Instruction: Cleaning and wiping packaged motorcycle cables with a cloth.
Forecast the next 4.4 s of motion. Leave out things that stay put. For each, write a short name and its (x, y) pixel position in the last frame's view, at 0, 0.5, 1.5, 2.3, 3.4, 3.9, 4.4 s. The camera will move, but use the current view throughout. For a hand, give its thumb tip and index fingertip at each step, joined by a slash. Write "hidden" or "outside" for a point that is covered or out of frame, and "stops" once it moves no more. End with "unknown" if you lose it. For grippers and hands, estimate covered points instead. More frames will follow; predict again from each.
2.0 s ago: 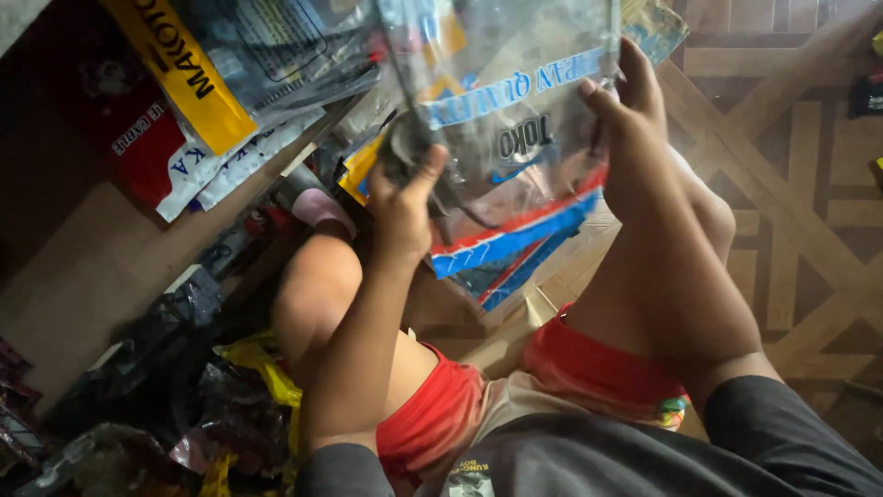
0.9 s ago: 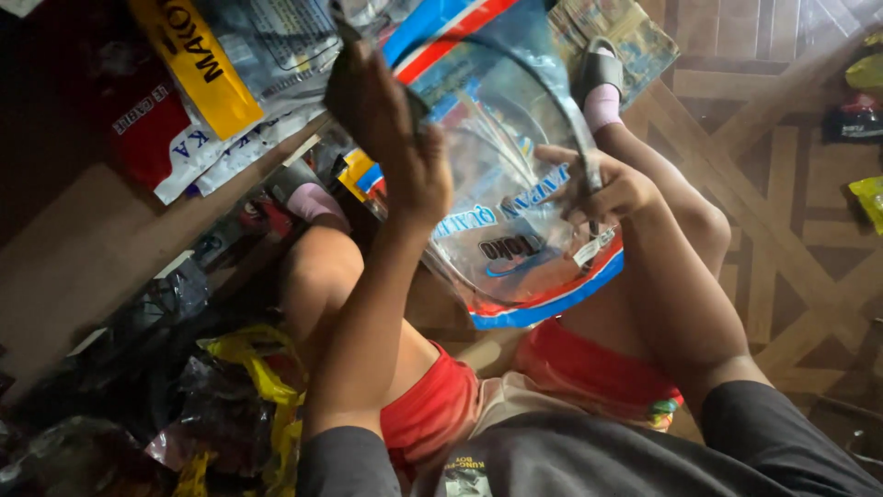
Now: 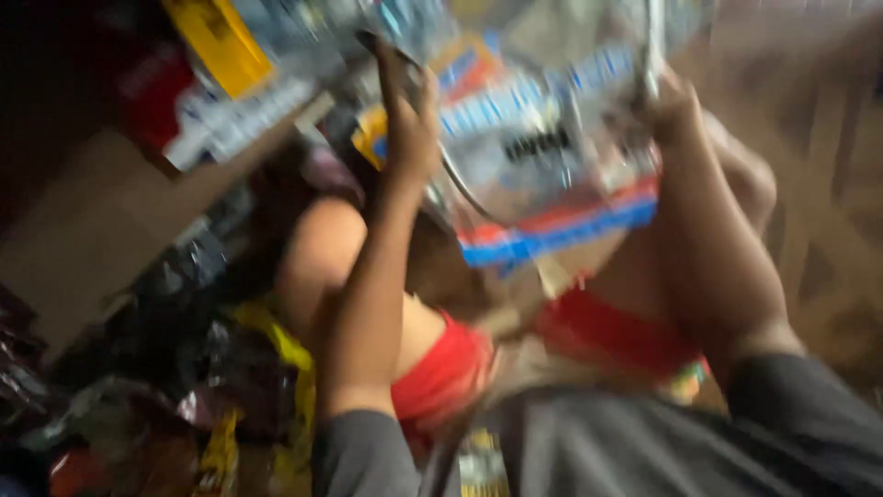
dark grey wiping cloth: (393, 58) (384, 100) (367, 176) (357, 119) (514, 15) (407, 19) (657, 65)
clear Toko cable packet with blue and red ends: (538, 90) (496, 147) (471, 196) stops
Makoto cable packet with yellow header: (297, 28) (297, 28) outside outside (560, 51) (560, 91) (538, 43)
left hand: (433, 71)/(407, 35) (439, 186)/(427, 197) (369, 210)/(378, 213) (327, 118)/(336, 98) (552, 92)/(538, 28) (420, 16)/outside (642, 160)/(690, 99)
right hand: (627, 114)/(614, 63) (550, 154)/(552, 141) (361, 25)/outside outside (583, 177)/(570, 112) (571, 200)/(544, 137) (564, 222)/(549, 204)

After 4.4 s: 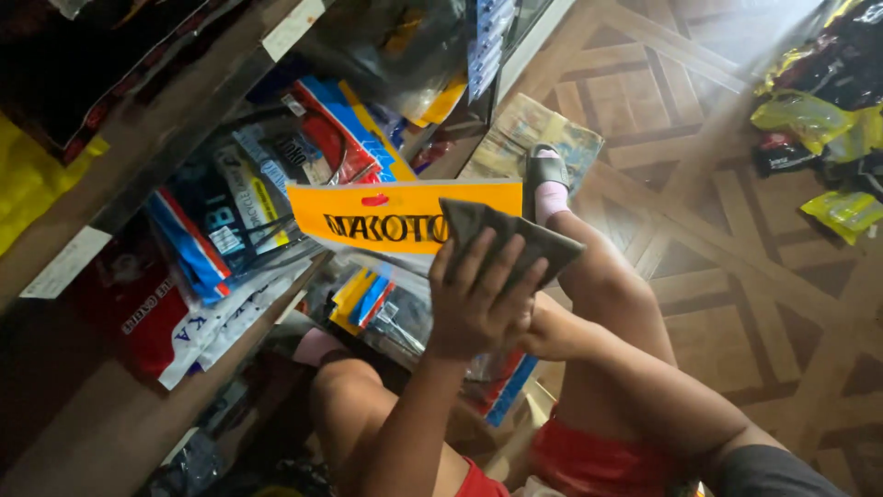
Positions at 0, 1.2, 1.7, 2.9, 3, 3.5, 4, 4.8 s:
dark grey wiping cloth: (508, 239) (334, 201) (430, 224) (437, 279) (432, 292) hidden hidden (395, 189)
Makoto cable packet with yellow header: (421, 255) (414, 278) (420, 246) (395, 270) (384, 281) (441, 304) (441, 313) (484, 237)
left hand: (526, 299)/(536, 255) (333, 222)/(344, 191) (464, 279)/(461, 226) (509, 318)/(508, 286) (522, 327)/(521, 299) (389, 257)/(383, 271) (402, 243)/(395, 268) (435, 225)/(409, 182)
right hand: (516, 335)/(498, 324) (497, 339)/(466, 312) (491, 327)/(488, 323) (494, 337)/(486, 331) (500, 342)/(489, 336) (504, 318)/(482, 301) (490, 318)/(465, 280) (537, 278)/(530, 221)

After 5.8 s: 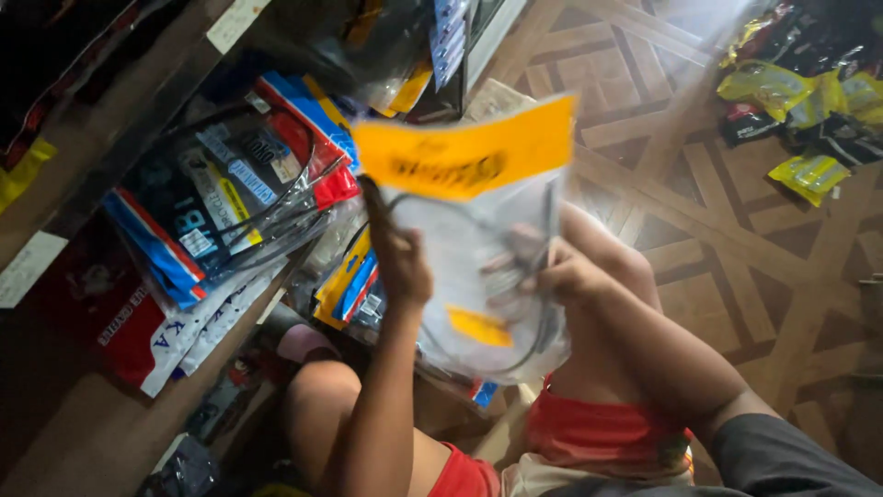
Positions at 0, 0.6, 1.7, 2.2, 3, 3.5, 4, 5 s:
dark grey wiping cloth: (375, 207) (492, 263) (519, 279) (458, 246) (524, 273) (519, 232) (484, 242) (370, 262)
Makoto cable packet with yellow header: (472, 242) (522, 165) (496, 187) (437, 242) (516, 182) (484, 194) (495, 208) (451, 198)
left hand: (433, 234)/(388, 185) (534, 329)/(527, 268) (561, 340)/(559, 291) (494, 279)/(474, 229) (540, 315)/(536, 275) (534, 273)/(522, 215) (501, 265)/(485, 237) (389, 273)/(371, 241)
right hand: (535, 287)/(500, 229) (589, 214)/(565, 172) (580, 200)/(555, 149) (507, 265)/(466, 229) (594, 189)/(553, 155) (578, 211)/(523, 185) (554, 224)/(525, 203) (540, 271)/(514, 206)

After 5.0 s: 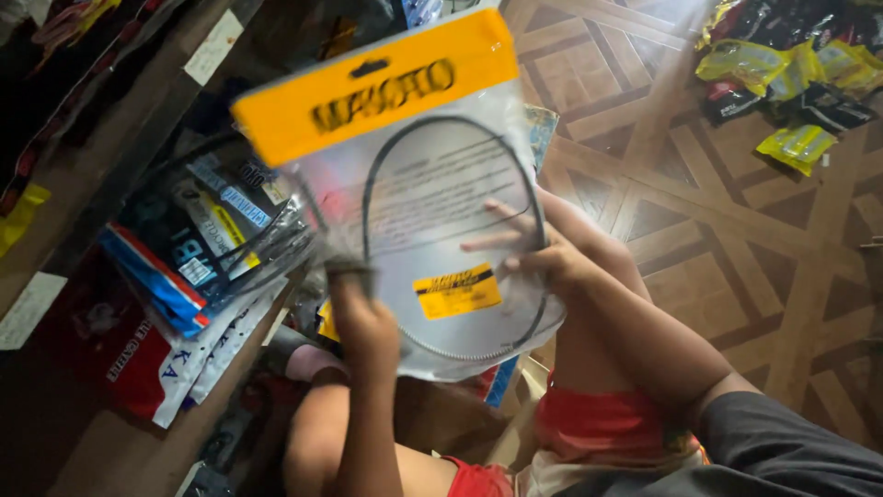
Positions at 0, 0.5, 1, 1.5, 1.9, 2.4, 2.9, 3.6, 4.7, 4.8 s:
dark grey wiping cloth: (349, 280) (448, 300) (333, 258) (412, 238) (324, 268) (389, 276) (373, 286) (490, 273) stops
Makoto cable packet with yellow header: (421, 207) (479, 163) (427, 239) (428, 280) (444, 267) (460, 325) (462, 314) (425, 223) (461, 184) (472, 165)
left hand: (369, 289)/(348, 260) (490, 337)/(463, 284) (383, 273)/(326, 237) (462, 273)/(438, 226) (338, 264)/(330, 248) (386, 262)/(384, 255) (374, 269)/(373, 277) (527, 310)/(530, 272) (512, 322)/(528, 288) (507, 323)/(523, 290)
right hand: (516, 269)/(485, 207) (551, 235)/(538, 171) (525, 303)/(477, 264) (520, 321)/(482, 310) (521, 312)/(485, 299) (500, 355)/(453, 355) (517, 328)/(476, 330) (502, 276)/(465, 235) (529, 205)/(494, 172) (540, 204)/(519, 154)

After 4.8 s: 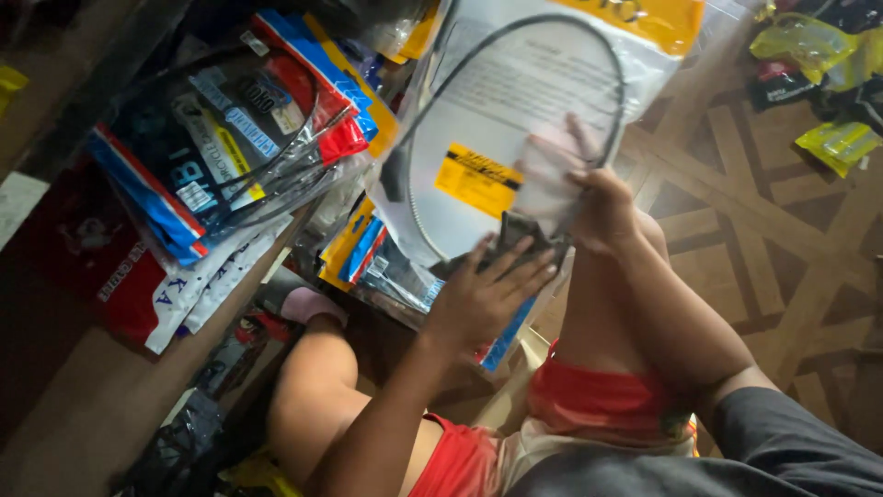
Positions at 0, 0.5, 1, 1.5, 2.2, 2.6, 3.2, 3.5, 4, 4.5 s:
dark grey wiping cloth: (515, 242) (385, 192) (509, 257) (468, 228) (469, 232) (395, 296) (340, 259) (362, 155) (356, 117) (387, 247)
Makoto cable packet with yellow header: (513, 121) (521, 202) (493, 171) (436, 201) (483, 168) (362, 284) outside (132, 201) (200, 131) (330, 203)
left hand: (522, 295)/(545, 263) (436, 218)/(402, 167) (543, 308)/(545, 258) (511, 282)/(524, 244) (510, 266)/(495, 217) (406, 264)/(409, 250) (320, 227)/(293, 218) (320, 145)/(326, 138) (329, 130)/(324, 131) (402, 253)/(401, 249)
right hand: (581, 174)/(564, 117) (549, 241)/(492, 203) (590, 211)/(527, 178) (535, 231)/(495, 227) (579, 194)/(533, 145) (546, 164)/(517, 148) (458, 187)/(434, 199) (445, 244)/(436, 239) (480, 274)/(476, 257) (492, 170)/(476, 169)

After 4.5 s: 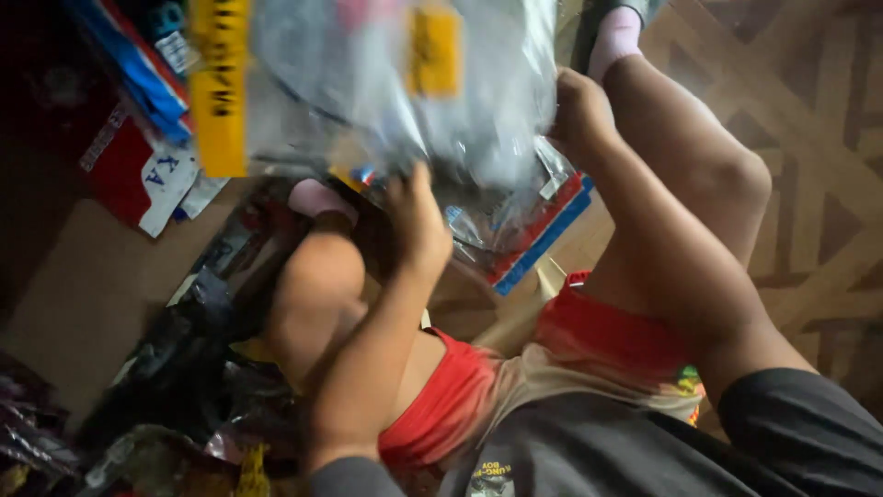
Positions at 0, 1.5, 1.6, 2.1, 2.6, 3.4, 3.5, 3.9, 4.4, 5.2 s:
dark grey wiping cloth: (406, 157) hidden hidden hidden hidden (461, 26) (487, 39) outside outside (446, 7)
Makoto cable packet with yellow header: (379, 76) (602, 245) stops
clear Toko cable packet with blue and red ends: outside outside outside outside (400, 71) (483, 92) (481, 75) (461, 105) (458, 126) (507, 139)
left hand: (422, 167)/(421, 163) (245, 71)/(223, 37) (241, 68)/(229, 37) (205, 60)/(217, 42) (446, 143)/(443, 137) (483, 83)/(495, 21) (522, 116)/(548, 68) (405, 19)/outside (387, 22)/outside (477, 42)/outside
right hand: (544, 89)/(525, 84) (527, 171)/(541, 171) (518, 169)/(538, 169) (483, 169)/(494, 157) (478, 48)/(481, 35) (489, 179)/(488, 88) (498, 165)/(495, 104) (511, 197)/(493, 86) (512, 200)/(489, 93) (556, 185)/(521, 89)

